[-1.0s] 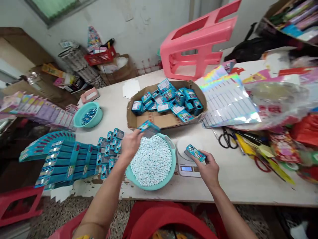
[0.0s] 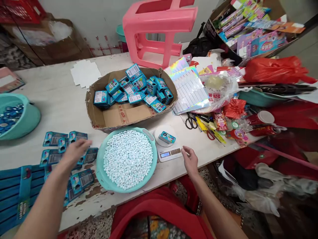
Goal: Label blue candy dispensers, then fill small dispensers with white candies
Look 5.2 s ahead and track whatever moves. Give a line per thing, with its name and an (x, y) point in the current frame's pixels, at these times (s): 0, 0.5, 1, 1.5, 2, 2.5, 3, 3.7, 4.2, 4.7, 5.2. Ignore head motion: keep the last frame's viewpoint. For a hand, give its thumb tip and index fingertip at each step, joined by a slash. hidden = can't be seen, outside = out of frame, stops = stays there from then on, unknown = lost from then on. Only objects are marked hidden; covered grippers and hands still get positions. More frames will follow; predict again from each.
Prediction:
blue candy dispenser: (167, 138) (167, 138) (167, 138) (167, 138) (170, 140) (69, 198) (87, 192) (84, 198) stops
blue candy dispenser: hidden hidden hidden hidden hidden hidden hidden (157, 88) (173, 115) (151, 157) (134, 164)
handful of white candies: hidden hidden hidden hidden hidden hidden hidden hidden (124, 149) (119, 161) (119, 161)
left hand: (92, 141)/(90, 145) (148, 148)/(150, 147) (167, 135)/(169, 134) (159, 128)/(161, 127) (167, 139)/(169, 136) (67, 200)/(60, 196) (84, 198)/(73, 196) (122, 159)/(115, 152) (129, 146)/(125, 146) (115, 150)/(119, 152) (113, 150)/(114, 151)
right hand: (184, 150)/(183, 147) (181, 151)/(179, 148) (196, 160)/(193, 157) (197, 147)/(195, 145) (163, 93)/(166, 85) (159, 102)/(165, 90) unknown

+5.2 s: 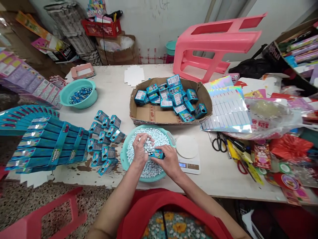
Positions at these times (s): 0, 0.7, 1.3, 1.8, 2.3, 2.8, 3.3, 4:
blue candy dispenser: (157, 154) (157, 150) (157, 149) (156, 149) (169, 154) (168, 151) (159, 154) (158, 149)
left hand: (147, 135)/(146, 136) (147, 131)/(148, 137) (147, 130)/(149, 134) (148, 133)/(151, 136) (150, 131)/(151, 131) (153, 140)/(150, 143) (145, 134)/(146, 137) (148, 129)/(149, 135)
right hand: (152, 158)/(155, 149) (151, 153)/(155, 145) (150, 153)/(154, 143) (151, 152)/(155, 143) (163, 155)/(168, 145) (164, 154)/(169, 146) (152, 156)/(156, 147) (152, 154)/(157, 145)

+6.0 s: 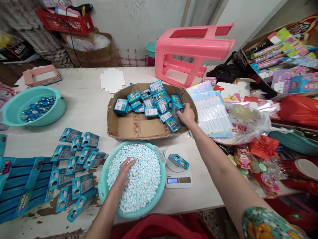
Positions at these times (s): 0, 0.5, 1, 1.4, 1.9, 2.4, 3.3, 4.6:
blue candy dispenser: (178, 111) (194, 159) (163, 179) (148, 183) (147, 183) (149, 180) (157, 184) (147, 183)
handful of white candies: hidden (130, 170) (128, 175) (130, 178) (132, 178) (136, 178) hidden (135, 179)
left hand: (135, 159)/(135, 159) (128, 160)/(131, 162) (128, 163)/(129, 166) (126, 165)/(129, 168) (130, 163)/(130, 166) (132, 161)/(135, 167) (143, 157)/(143, 154) (131, 163)/(133, 172)
right hand: (179, 112)/(184, 106) (207, 155)/(193, 147) (159, 184)/(161, 169) (141, 189)/(144, 174) (141, 189)/(145, 175) (142, 185)/(147, 172) (156, 192)/(160, 174) (141, 191)/(146, 177)

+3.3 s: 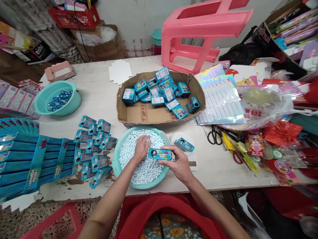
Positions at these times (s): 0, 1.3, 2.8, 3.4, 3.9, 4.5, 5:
blue candy dispenser: (184, 145) (184, 145) (184, 145) (184, 145) (185, 139) (151, 161) (162, 163)
blue candy dispenser: (161, 155) (152, 155) (207, 173) (218, 172) (209, 165) (187, 142) (185, 143)
left hand: (149, 139)/(149, 137) (138, 137)/(140, 145) (188, 143)/(186, 140) (166, 142)/(165, 140) (184, 144)/(184, 137) (152, 165)/(146, 155) (142, 148)/(153, 148)
right hand: (160, 162)/(164, 149) (147, 162)/(152, 151) (221, 183)/(225, 175) (232, 181)/(238, 175) (219, 172)/(225, 166) (188, 150)/(196, 143) (161, 169)/(164, 160)

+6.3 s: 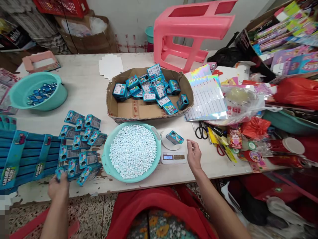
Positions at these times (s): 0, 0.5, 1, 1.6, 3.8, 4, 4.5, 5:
blue candy dispenser: (174, 137) (174, 137) (177, 138) (152, 153) (184, 138) (184, 138) (178, 143) (163, 168)
blue candy dispenser: hidden hidden hidden hidden (175, 183) (184, 174) (197, 162) (198, 162)
handful of white candies: hidden hidden (126, 146) (138, 144) hidden hidden hidden hidden
right hand: (190, 143)/(188, 141) (186, 145)/(187, 141) (177, 143)/(180, 136) (150, 158)/(152, 148) (185, 191)/(184, 181) (192, 180)/(194, 174) (198, 167)/(216, 165) (161, 173)/(166, 166)

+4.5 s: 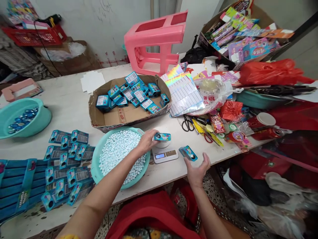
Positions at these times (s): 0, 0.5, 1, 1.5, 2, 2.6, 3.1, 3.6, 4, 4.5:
blue candy dispenser: (162, 137) (150, 164) (130, 164) (144, 153) (165, 137) stops
blue candy dispenser: (153, 108) (153, 108) (153, 108) (153, 108) (153, 108) (155, 106) (147, 109) (145, 175) (149, 168) (151, 162)
handful of white candies: hidden hidden (109, 158) hidden hidden hidden hidden hidden (129, 147) (117, 151)
left hand: (161, 142)/(162, 136) (133, 151)/(130, 153) (105, 142)/(110, 150) (114, 139)/(115, 143) (133, 124)/(133, 125) (159, 105)/(154, 102) (148, 109)/(144, 108) (136, 138)/(135, 134) (133, 145)/(132, 146) (117, 141)/(119, 145)
right hand: (185, 157)/(200, 151) (146, 168)/(151, 162) (124, 170)/(129, 161) (139, 157)/(144, 148) (164, 138)/(167, 134) (175, 143)/(178, 136) (169, 143)/(176, 129) (141, 189)/(144, 158) (143, 175)/(146, 155) (152, 165)/(148, 160)

